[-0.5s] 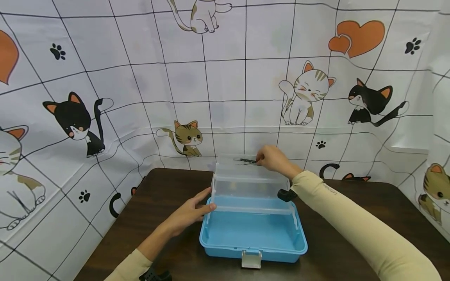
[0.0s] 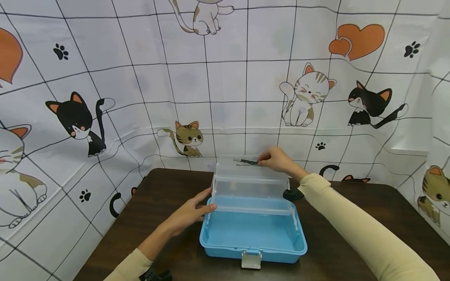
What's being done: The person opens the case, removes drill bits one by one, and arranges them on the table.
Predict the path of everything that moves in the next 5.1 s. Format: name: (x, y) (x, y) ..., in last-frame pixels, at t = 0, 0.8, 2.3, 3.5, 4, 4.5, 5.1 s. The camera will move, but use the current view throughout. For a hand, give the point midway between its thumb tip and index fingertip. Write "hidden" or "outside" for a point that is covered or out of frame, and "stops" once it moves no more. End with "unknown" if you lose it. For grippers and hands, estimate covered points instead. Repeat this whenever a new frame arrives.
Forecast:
thick black drill bit: (250, 162) (257, 152) (312, 191) stops
right hand: (255, 162) (264, 151) (318, 189) (317, 195) (317, 196) (316, 193) (296, 170)

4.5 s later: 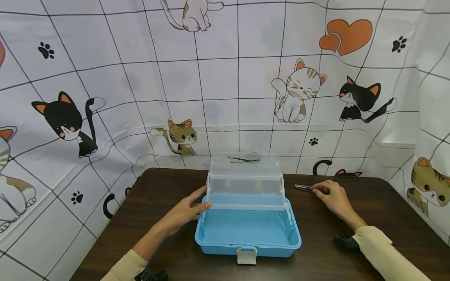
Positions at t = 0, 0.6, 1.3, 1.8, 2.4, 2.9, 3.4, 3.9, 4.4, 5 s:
thin dark drill bit: hidden hidden hidden hidden (246, 161) (248, 161) (252, 161) (262, 160) (286, 161) (305, 177)
right hand: (309, 188) (290, 165) (253, 154) (250, 159) (252, 162) (255, 161) (257, 160) (268, 160) (292, 162) (312, 179)

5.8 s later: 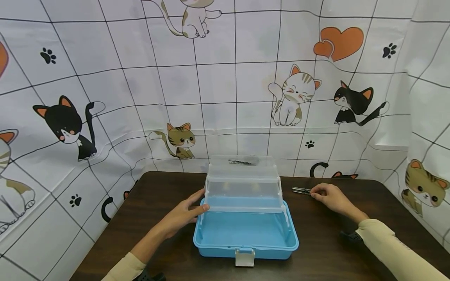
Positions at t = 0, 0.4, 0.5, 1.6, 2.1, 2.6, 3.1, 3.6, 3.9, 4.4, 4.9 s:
thin black drill bit: (243, 162) (243, 162) (243, 162) (243, 162) (243, 162) (243, 162) (238, 162) (239, 161) (241, 157) (265, 154) (291, 165)
right hand: (308, 193) (308, 195) (308, 195) (286, 171) (260, 158) (242, 160) (241, 163) (242, 162) (247, 159) (270, 156) (296, 168)

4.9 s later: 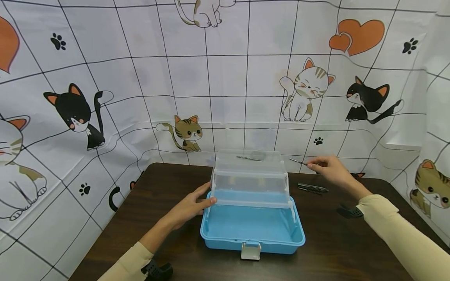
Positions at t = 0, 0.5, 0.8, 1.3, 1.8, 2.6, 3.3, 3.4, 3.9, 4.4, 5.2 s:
thin black drill bit: (298, 162) (306, 182) (308, 188) (307, 189) (308, 190) (308, 190) hidden hidden hidden hidden hidden
right hand: (304, 164) (311, 183) (314, 191) (313, 192) (314, 192) (304, 172) (261, 153) (258, 154) (254, 159) (254, 160) (261, 153)

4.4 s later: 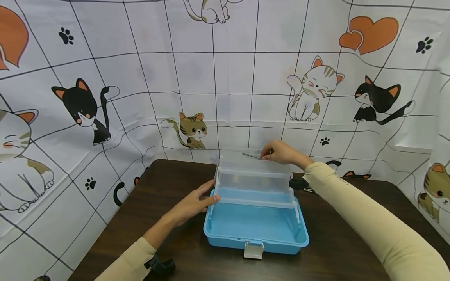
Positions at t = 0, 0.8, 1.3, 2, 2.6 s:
long silver drill bit: (255, 156) (259, 152) (292, 155) (314, 189) (316, 193)
right hand: (259, 158) (265, 152) (299, 156) (320, 190) (321, 194)

